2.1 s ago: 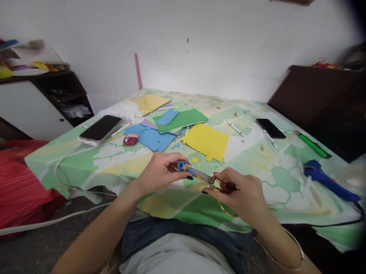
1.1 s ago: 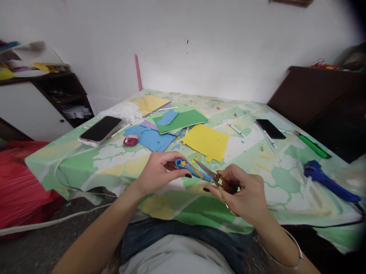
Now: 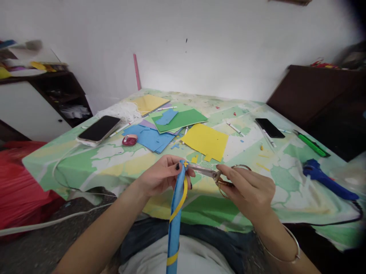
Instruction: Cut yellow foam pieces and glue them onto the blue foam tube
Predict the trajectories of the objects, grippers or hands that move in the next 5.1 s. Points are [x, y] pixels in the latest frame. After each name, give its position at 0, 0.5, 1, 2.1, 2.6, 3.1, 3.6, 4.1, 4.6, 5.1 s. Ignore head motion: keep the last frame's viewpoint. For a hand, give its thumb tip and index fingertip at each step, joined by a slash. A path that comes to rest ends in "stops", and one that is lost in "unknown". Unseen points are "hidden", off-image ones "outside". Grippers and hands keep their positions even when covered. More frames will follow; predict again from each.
blue foam tube with yellow trim: [176, 217] [176, 217] [169, 209] [166, 213] [170, 211] stops
gold-handled scissors: [216, 176] [216, 175] [227, 185] [216, 192] stops
left hand: [185, 166]/[191, 176] [186, 165]/[194, 174] [185, 163]/[194, 171] [185, 174]/[193, 177] stops
right hand: [220, 178]/[219, 169] [221, 176]/[219, 167] [212, 196]/[224, 195] [210, 206]/[213, 207] stops

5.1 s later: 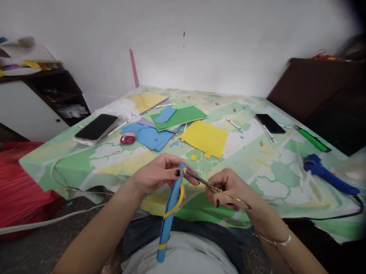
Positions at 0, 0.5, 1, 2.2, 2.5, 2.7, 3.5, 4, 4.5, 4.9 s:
blue foam tube with yellow trim: [170, 210] [180, 194] [192, 174] [193, 171] [193, 170] [194, 170] [194, 171] [191, 171] [192, 173] [193, 173]
gold-handled scissors: [216, 189] [219, 188] [216, 188] [213, 183] stops
left hand: [184, 174]/[195, 175] [182, 170]/[192, 164] [189, 179]/[194, 164] [190, 177]/[197, 164] stops
right hand: [208, 203]/[210, 203] [210, 206]/[214, 200] [203, 207]/[220, 199] [202, 196]/[215, 186] [202, 197]/[214, 186] [202, 197]/[213, 185] [202, 198]/[214, 186] [203, 196]/[216, 185] [205, 192]/[217, 184] [204, 192]/[217, 182]

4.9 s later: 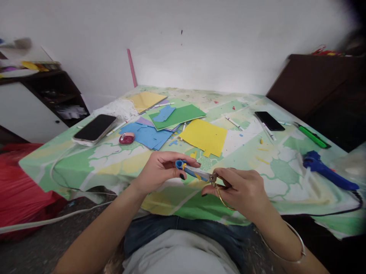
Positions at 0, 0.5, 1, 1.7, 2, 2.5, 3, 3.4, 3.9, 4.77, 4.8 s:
blue foam tube with yellow trim: [192, 171] [193, 171] [190, 157] [199, 159] [199, 158] [198, 157] [198, 157] [198, 156] [198, 157] [196, 155] [195, 155]
gold-handled scissors: [213, 179] [215, 177] [221, 169] [207, 180] [206, 179] [207, 179] [207, 179] [206, 179] [207, 179] [206, 183] [206, 183]
left hand: [190, 176]/[196, 163] [189, 173]/[193, 160] [184, 160]/[188, 148] [193, 169]/[193, 155] [192, 168]/[192, 154] [193, 167]/[191, 154] [193, 167]/[191, 153] [192, 166]/[191, 154] stops
right hand: [202, 190]/[216, 180] [204, 187]/[217, 178] [207, 174]/[220, 172] [195, 189]/[208, 184] [194, 191]/[208, 183] [195, 191]/[207, 183] [195, 192]/[208, 185] [195, 189]/[207, 184] [194, 189]/[209, 184] [191, 194]/[208, 190] [191, 194]/[208, 190]

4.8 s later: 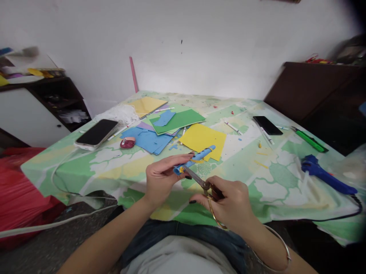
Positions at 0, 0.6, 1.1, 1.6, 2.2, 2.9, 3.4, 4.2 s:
blue foam tube with yellow trim: [195, 159] [193, 156] [192, 156] [192, 156] [192, 156] [191, 157] [192, 157] [197, 171]
gold-handled scissors: [206, 187] [204, 187] [204, 187] [204, 187] [204, 188] [203, 187] [203, 187] [238, 163]
left hand: [192, 173]/[190, 160] [190, 171]/[190, 161] [189, 170]/[190, 161] [189, 170]/[190, 160] [189, 169]/[190, 160] [189, 170]/[189, 160] [190, 170]/[190, 160] [179, 155]/[183, 145]
right hand: [191, 198]/[208, 195] [191, 198]/[207, 194] [192, 199]/[207, 197] [191, 200]/[208, 197] [191, 200]/[204, 196] [190, 200]/[205, 196] [191, 200]/[205, 195] [222, 167]/[229, 166]

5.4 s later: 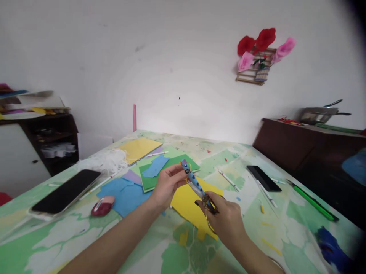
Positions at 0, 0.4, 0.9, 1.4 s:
blue foam tube with yellow trim: [193, 180] [182, 150] [177, 160] [194, 169]
gold-handled scissors: [204, 199] [209, 172] stops
left hand: [189, 170]/[189, 168] [186, 151]/[185, 148] [184, 153]/[185, 150] [199, 170]/[201, 169]
right hand: [202, 200]/[205, 196] [209, 173]/[208, 172] [210, 178]/[208, 181] [204, 169]/[199, 164]

